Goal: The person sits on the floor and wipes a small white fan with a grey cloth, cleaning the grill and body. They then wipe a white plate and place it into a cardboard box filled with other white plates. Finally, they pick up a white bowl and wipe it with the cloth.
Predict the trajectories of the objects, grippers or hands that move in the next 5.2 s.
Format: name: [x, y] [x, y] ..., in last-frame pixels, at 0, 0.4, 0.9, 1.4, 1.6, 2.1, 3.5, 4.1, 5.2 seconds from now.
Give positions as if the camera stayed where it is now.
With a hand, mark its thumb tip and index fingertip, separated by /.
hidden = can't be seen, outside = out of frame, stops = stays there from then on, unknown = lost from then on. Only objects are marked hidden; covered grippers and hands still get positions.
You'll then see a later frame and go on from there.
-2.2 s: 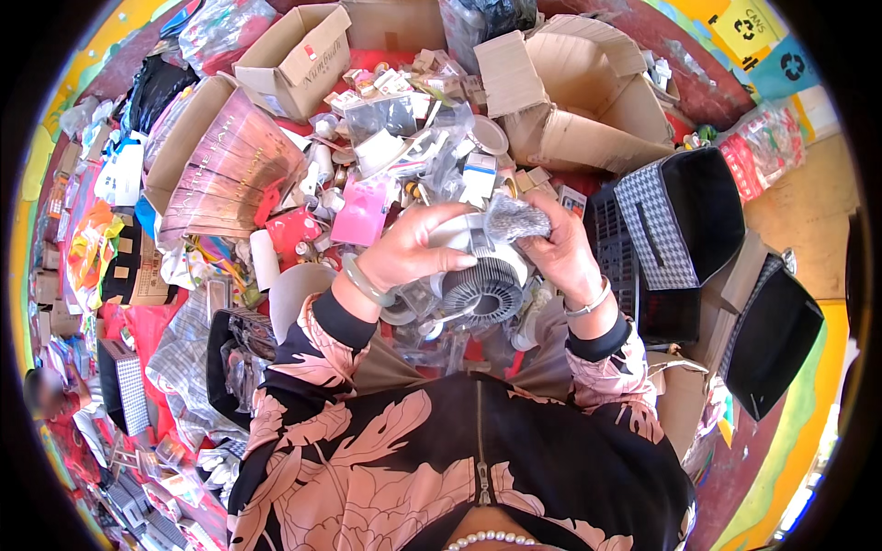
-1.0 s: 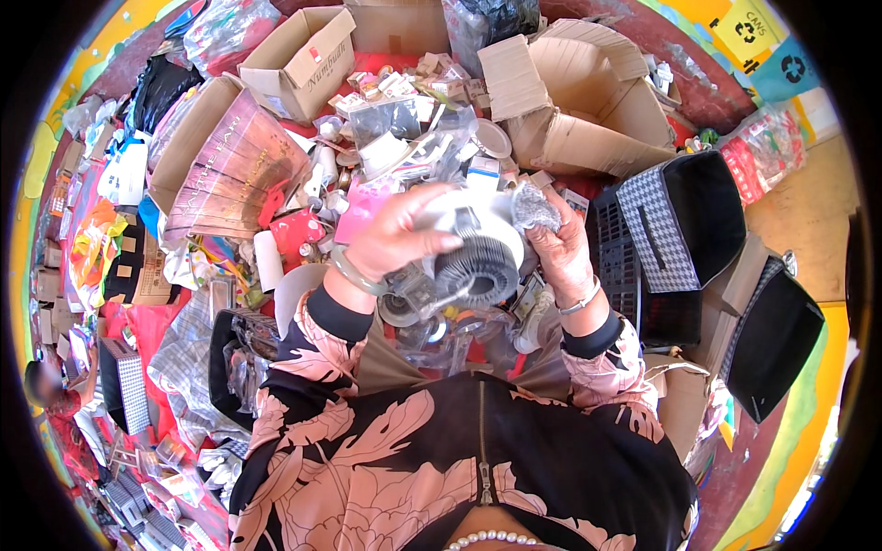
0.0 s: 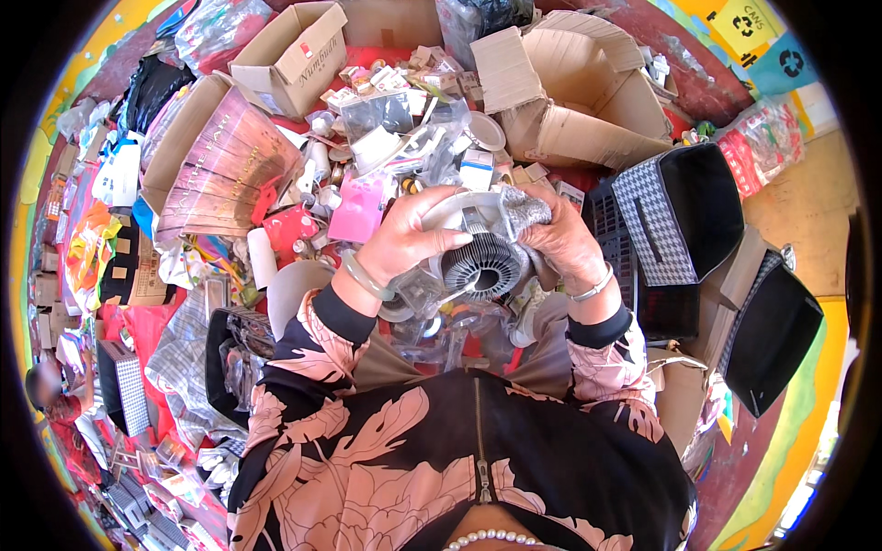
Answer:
round white fan-like fixture with dark fins: [480, 251] [478, 249] [485, 247] [479, 234] [477, 233] [479, 230] [475, 218] [458, 208] [490, 275]
grey cloth: [507, 212] [502, 204] [520, 194] [513, 203] [510, 204] [519, 208] [522, 219] [541, 219] [520, 223]
right hand: [511, 231]/[504, 193] [500, 222]/[512, 195] [509, 203]/[505, 184] [498, 219]/[517, 161] [504, 213]/[499, 169] [514, 207]/[509, 176] [513, 197]/[514, 177] [529, 209]/[541, 196] [506, 223]/[514, 211]

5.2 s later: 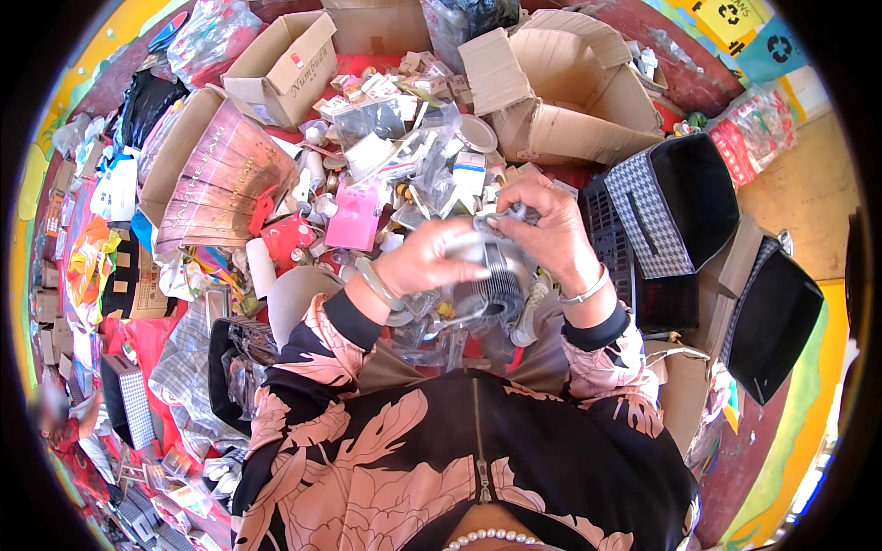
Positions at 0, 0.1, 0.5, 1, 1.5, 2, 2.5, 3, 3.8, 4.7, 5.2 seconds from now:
round white fan-like fixture with dark fins: [485, 273] [492, 273] [459, 226] [452, 215] [451, 218] [471, 247] [482, 274] [483, 288] [463, 254] [477, 271] [474, 267]
grey cloth: [513, 220] [516, 211] [562, 201] [540, 204] [587, 247] [553, 242] [537, 254] [551, 269] [552, 263] [554, 271] [532, 260]
left hand: [480, 279]/[492, 244] [480, 282]/[493, 238] [435, 223]/[440, 174] [428, 205]/[427, 164] [426, 204]/[425, 164] [458, 243]/[464, 194] [479, 268]/[483, 216] [477, 290]/[488, 239] [435, 251]/[437, 188] [466, 272]/[471, 212] [480, 287]/[490, 232]
right hand: [499, 221]/[506, 208] [515, 203]/[522, 196] [587, 164]/[578, 160] [575, 174]/[583, 171] [582, 233]/[591, 203] [497, 261]/[510, 199] [517, 254]/[510, 237] [545, 262]/[526, 229] [510, 257]/[511, 218] [518, 275]/[516, 246] [514, 253]/[509, 233]

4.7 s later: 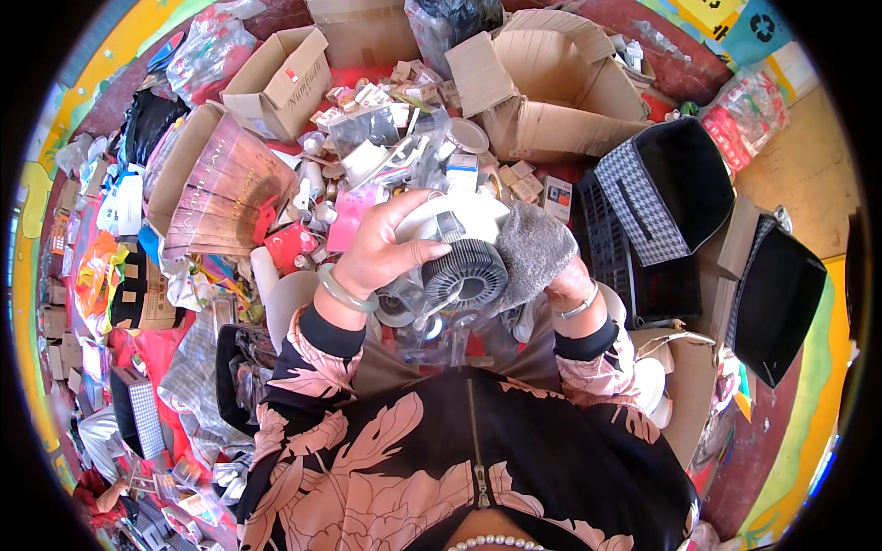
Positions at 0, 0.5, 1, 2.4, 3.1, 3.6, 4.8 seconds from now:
round white fan-like fixture with dark fins: [458, 253] [457, 252] [448, 224] [486, 244] [486, 284] [484, 274] [484, 257]
grey cloth: [533, 251] [514, 243] [526, 249] [554, 231] [515, 245] [530, 243] [548, 239]
left hand: [445, 254]/[448, 198] [463, 270]/[467, 217] [408, 219]/[405, 166] [451, 215]/[460, 212] [473, 247]/[466, 250] [465, 240]/[457, 246] [454, 220]/[460, 218]
right hand: [499, 257]/[496, 230] [496, 238]/[490, 219] [482, 244]/[482, 222] [515, 235]/[516, 215] [500, 247]/[493, 225] [509, 243]/[499, 228] [513, 244]/[509, 227]

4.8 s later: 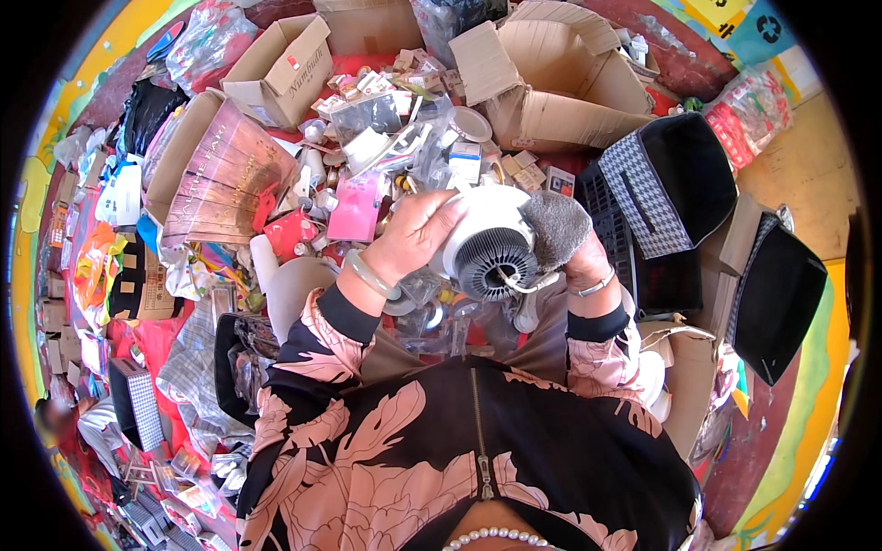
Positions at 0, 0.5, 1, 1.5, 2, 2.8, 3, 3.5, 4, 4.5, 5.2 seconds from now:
round white fan-like fixture with dark fins: [489, 244] [484, 240] [461, 219] [461, 221] [477, 214] [455, 187] [453, 182] [475, 180] [452, 174] [477, 237] [473, 222]
grey cloth: [554, 227] [557, 219] [502, 203] [489, 204] [518, 202] [491, 205] [482, 207] [510, 199] [618, 210] [534, 222] [539, 216]
left hand: [461, 205]/[466, 203] [457, 200]/[458, 203] [460, 190]/[445, 208] [468, 191]/[457, 210] [460, 183]/[453, 204] [444, 169]/[448, 193] [442, 171]/[443, 194] [453, 167]/[454, 192] [415, 148]/[424, 156] [459, 192]/[462, 201] [439, 169]/[458, 179]
right hand: [518, 231]/[515, 214] [511, 231]/[513, 201] [478, 230]/[471, 211] [468, 206]/[471, 190] [513, 190]/[509, 168] [465, 231]/[460, 207] [451, 224]/[452, 196] [477, 189]/[485, 167] [638, 224]/[625, 193] [517, 225]/[510, 207] [528, 225]/[518, 180]

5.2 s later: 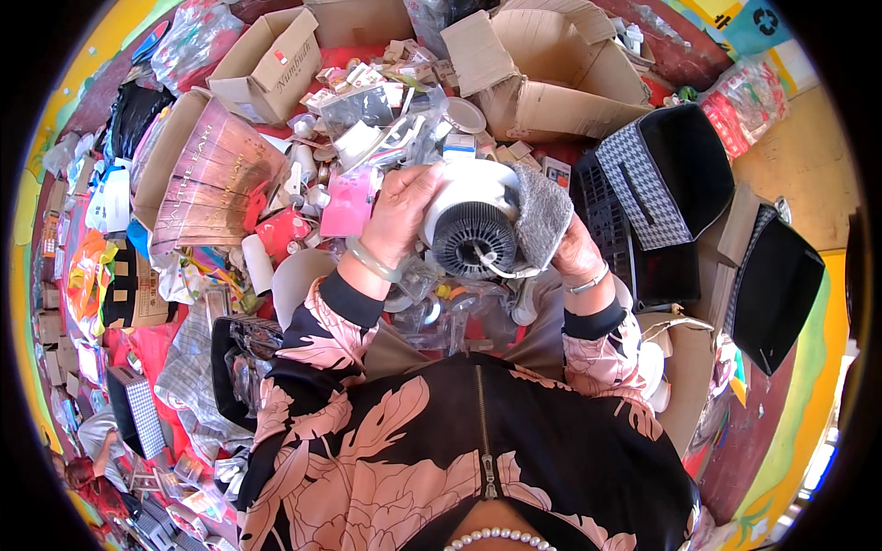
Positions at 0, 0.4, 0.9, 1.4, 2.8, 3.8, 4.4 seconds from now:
round white fan-like fixture with dark fins: [473, 222] [484, 232] [481, 237] [464, 253] [451, 212] [445, 195] [473, 244]
grey cloth: [542, 215] [544, 212] [542, 214] [498, 228] [556, 228] [556, 210] [540, 230]
left hand: [436, 167]/[455, 176] [457, 182]/[471, 195] [466, 186]/[467, 203] [473, 217]/[462, 220] [424, 158]/[423, 179] [383, 150]/[409, 156] [457, 200]/[456, 210]
right hand: [531, 225]/[519, 177] [537, 216]/[521, 180] [542, 217]/[522, 186] [490, 239]/[483, 211] [564, 219]/[541, 192] [568, 216]/[561, 185] [516, 228]/[506, 216]

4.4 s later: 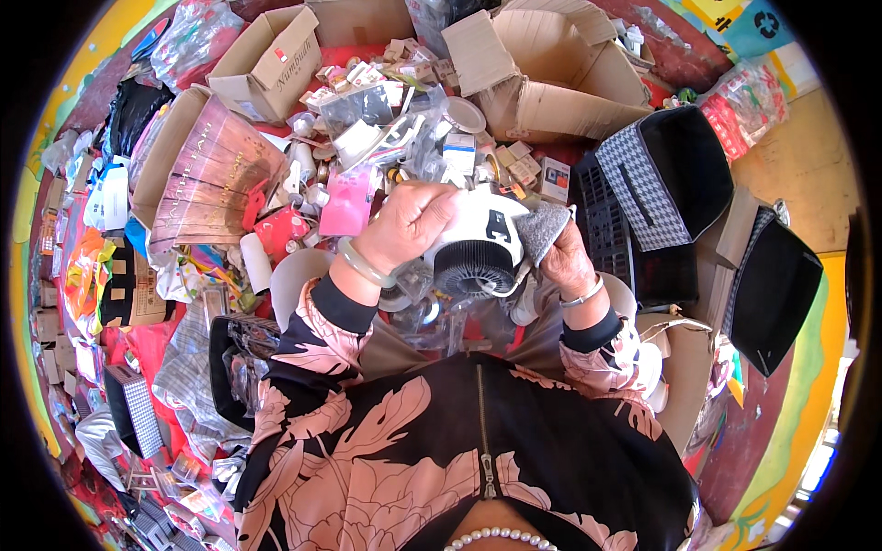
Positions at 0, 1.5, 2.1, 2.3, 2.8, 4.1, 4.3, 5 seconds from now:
round white fan-like fixture with dark fins: [475, 245] [498, 234] [494, 237] [485, 245] [480, 239] [481, 215] [479, 214] [469, 199]
grey cloth: [542, 231] [547, 200] [531, 205] [533, 218] [529, 226] [539, 202] [539, 203] [548, 194]
left hand: [460, 201]/[459, 211] [471, 186]/[483, 206] [470, 195]/[470, 213] [463, 198]/[468, 212] [471, 208]/[466, 211] [458, 171]/[452, 196] [451, 169]/[444, 195] [428, 151]/[448, 169]
right hand: [518, 230]/[509, 217] [542, 205]/[526, 189] [524, 214]/[510, 186] [532, 227]/[514, 195] [531, 228]/[505, 204] [549, 177]/[543, 163] [536, 192]/[537, 166] [585, 175]/[560, 160]

